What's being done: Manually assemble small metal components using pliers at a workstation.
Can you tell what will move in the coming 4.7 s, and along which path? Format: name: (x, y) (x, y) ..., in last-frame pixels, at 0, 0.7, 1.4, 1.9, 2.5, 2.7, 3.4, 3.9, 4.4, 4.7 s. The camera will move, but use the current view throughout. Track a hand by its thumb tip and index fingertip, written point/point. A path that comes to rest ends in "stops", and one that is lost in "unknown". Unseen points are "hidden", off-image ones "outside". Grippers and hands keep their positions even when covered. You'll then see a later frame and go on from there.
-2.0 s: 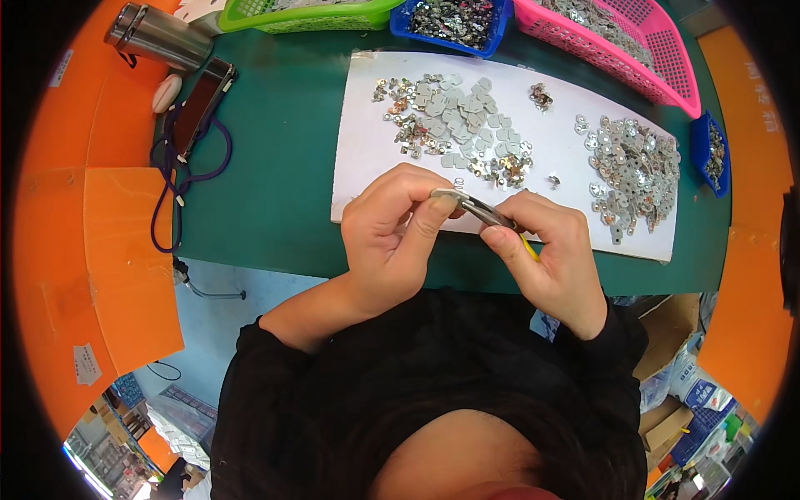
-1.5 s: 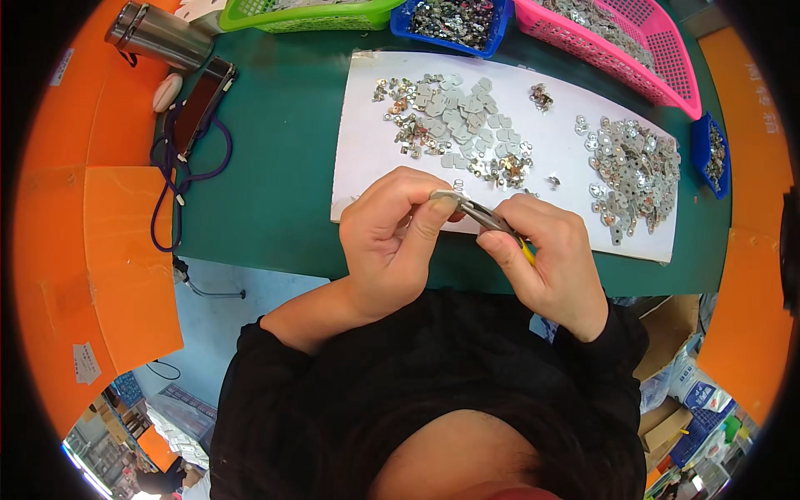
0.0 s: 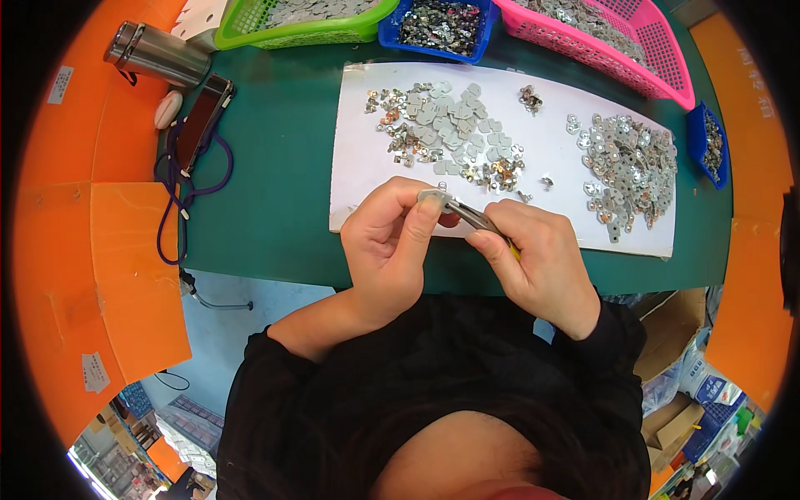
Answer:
yellow-handled needle-nose pliers: (482, 222) (551, 185) (613, 198) (599, 209) (581, 207) (567, 199) (560, 167) (543, 175) (529, 194) (531, 219)
grey plate with metal fitting: (434, 197) (517, 159) hidden hidden hidden hidden hidden hidden hidden hidden
small flat grey plate: hidden hidden hidden hidden hidden (453, 130) (486, 182) (485, 201) (466, 215) (469, 212)
small shiny metal clip: (546, 184) (546, 184) (546, 184) (546, 184) (546, 184) (546, 184) (505, 171) (490, 192) (477, 211) (473, 202)
left hand: (430, 203)/(444, 205) (431, 196)/(444, 182) (452, 199)/(458, 192) (392, 136)/(395, 127) (439, 142)/(440, 132) (439, 131)/(438, 126) (478, 196)/(477, 185) (477, 209)/(482, 200) (460, 220)/(462, 199) (463, 217)/(455, 186)
right hand: (472, 236)/(497, 240) (555, 204)/(570, 214) (613, 205)/(592, 202) (565, 199)/(569, 188) (573, 196)/(570, 187) (563, 194)/(562, 180) (508, 177)/(508, 185) (499, 194)/(502, 204) (481, 210)/(486, 212) (487, 215)/(486, 201)

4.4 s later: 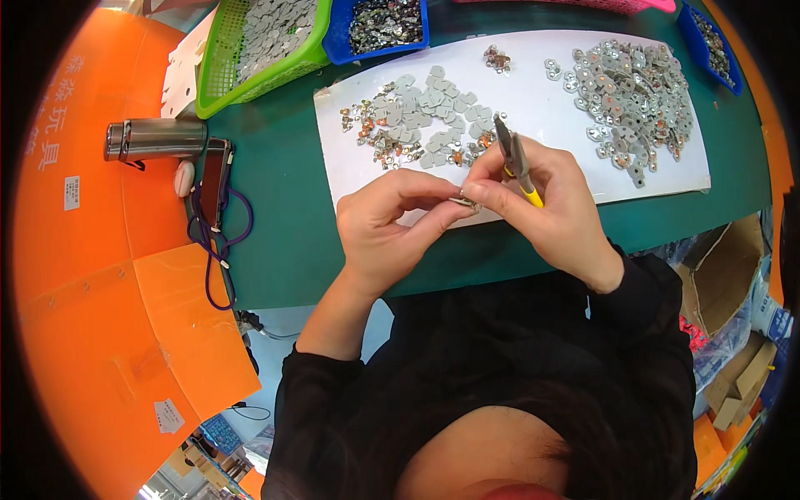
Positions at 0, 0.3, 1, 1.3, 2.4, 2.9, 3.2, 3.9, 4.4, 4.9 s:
yellow-handled needle-nose pliers: (516, 162) (525, 189) (535, 205) (529, 213) (521, 230) (524, 183) (518, 188) (499, 196) (511, 168) (508, 175)
small flat grey plate: (461, 203) (461, 198) (473, 209) (470, 200) (481, 204) (472, 195) (475, 194) (461, 186) (441, 185) (442, 197)
small shiny metal clip: (466, 196) (459, 189) (477, 207) (473, 198) (488, 200) (471, 186) (470, 185) hidden hidden hidden
left hand: (459, 208)/(449, 188) (457, 205)/(437, 177) (450, 213)/(451, 197) (447, 206)/(444, 196) (464, 205)/(463, 174) (451, 199)/(454, 176) (452, 199)/(453, 181) (434, 187)/(446, 197) (418, 174)/(418, 195) (428, 191)/(421, 212)
right hand: (468, 195)/(477, 194) (476, 197)/(472, 183) (481, 217)/(472, 198) (475, 210)/(469, 182) (473, 211)/(475, 182) (501, 204)/(509, 158) (493, 212)/(495, 166) (471, 217)/(489, 197) (504, 185)/(505, 148) (514, 195)/(506, 148)

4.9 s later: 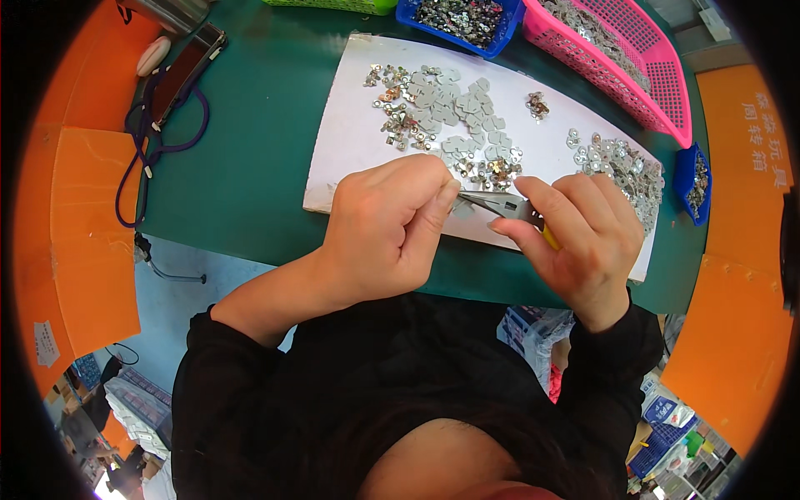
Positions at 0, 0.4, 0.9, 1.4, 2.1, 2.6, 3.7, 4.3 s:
yellow-handled needle-nose pliers: (516, 207) (523, 226) (521, 225) (510, 231) (485, 255) (463, 212) (483, 205) (445, 239)
small flat grey plate: (459, 200) (467, 230) (466, 220) hidden hidden (370, 174) (364, 114) (372, 126)
left hand: (448, 188)/(430, 205) (461, 195)/(442, 222) (453, 196)/(446, 210) (450, 199)/(441, 216) (431, 255)/(430, 243) (358, 171)/(360, 180) (336, 106)/(372, 122) (335, 116)/(371, 131)
right hand: (509, 226)/(530, 185) (525, 229)/(552, 196) (514, 238)/(524, 223) (498, 246)/(518, 236) (485, 274)/(511, 249) (464, 227)/(466, 204) (481, 207)/(476, 180) (455, 242)/(442, 212)

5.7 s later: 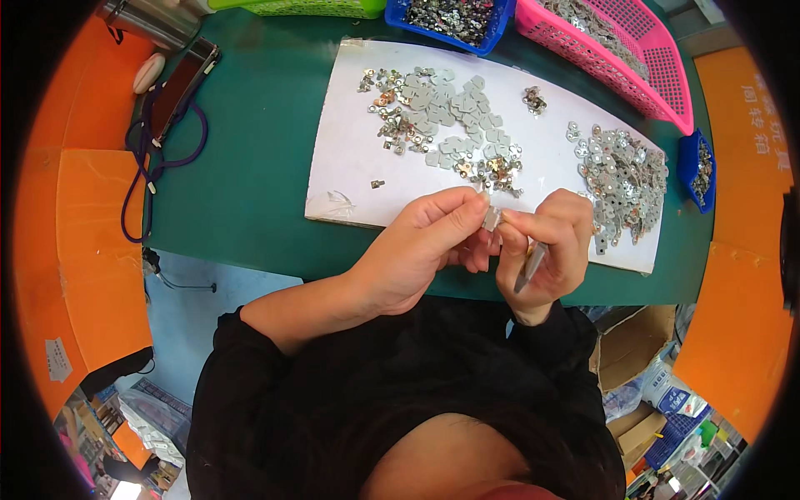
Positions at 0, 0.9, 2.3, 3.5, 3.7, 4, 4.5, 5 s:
yellow-handled needle-nose pliers: (534, 260) (504, 257) (533, 244) (532, 237) (530, 247) (530, 249) (509, 240) (495, 230)
small flat grey plate: (491, 219) (476, 205) (491, 208) (477, 215) (466, 216) (454, 226) (447, 250) (437, 214)
left hand: (469, 189)/(486, 224) (461, 190)/(474, 223) (471, 187)/(490, 219) (457, 203)/(467, 196) (462, 216)/(465, 202) (451, 223)/(454, 205) (450, 248)/(448, 219) (431, 212)/(441, 206)
right hand: (494, 216)/(510, 210) (491, 220)/(503, 210) (496, 217)/(510, 197) (471, 226)/(484, 204) (473, 224)/(492, 208) (489, 232)/(504, 208) (517, 250)/(515, 200) (504, 238)/(501, 201)

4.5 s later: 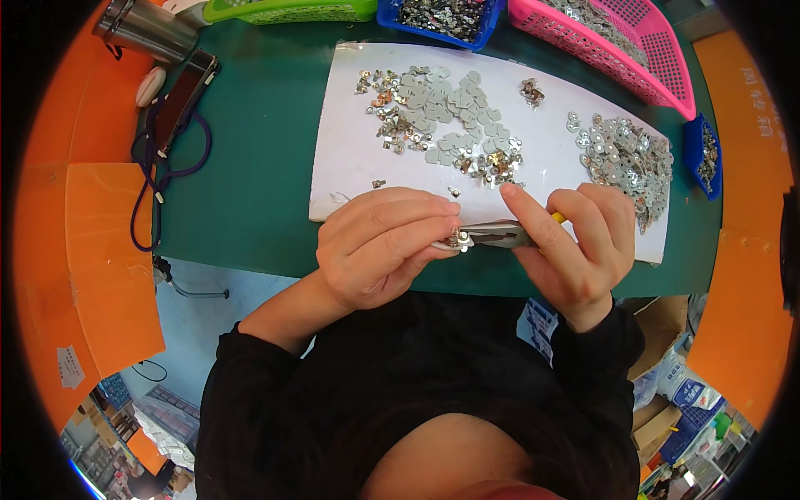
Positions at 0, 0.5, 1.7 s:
yellow-handled needle-nose pliers: (511, 234) (497, 224) (509, 229)
small flat grey plate: (448, 245) (437, 210) (436, 199)
left hand: (449, 243)/(448, 215) (430, 209)/(441, 202) (430, 198)/(432, 197)
right hand: (520, 244)/(514, 192) (507, 233)/(502, 194) (492, 240)/(497, 221)

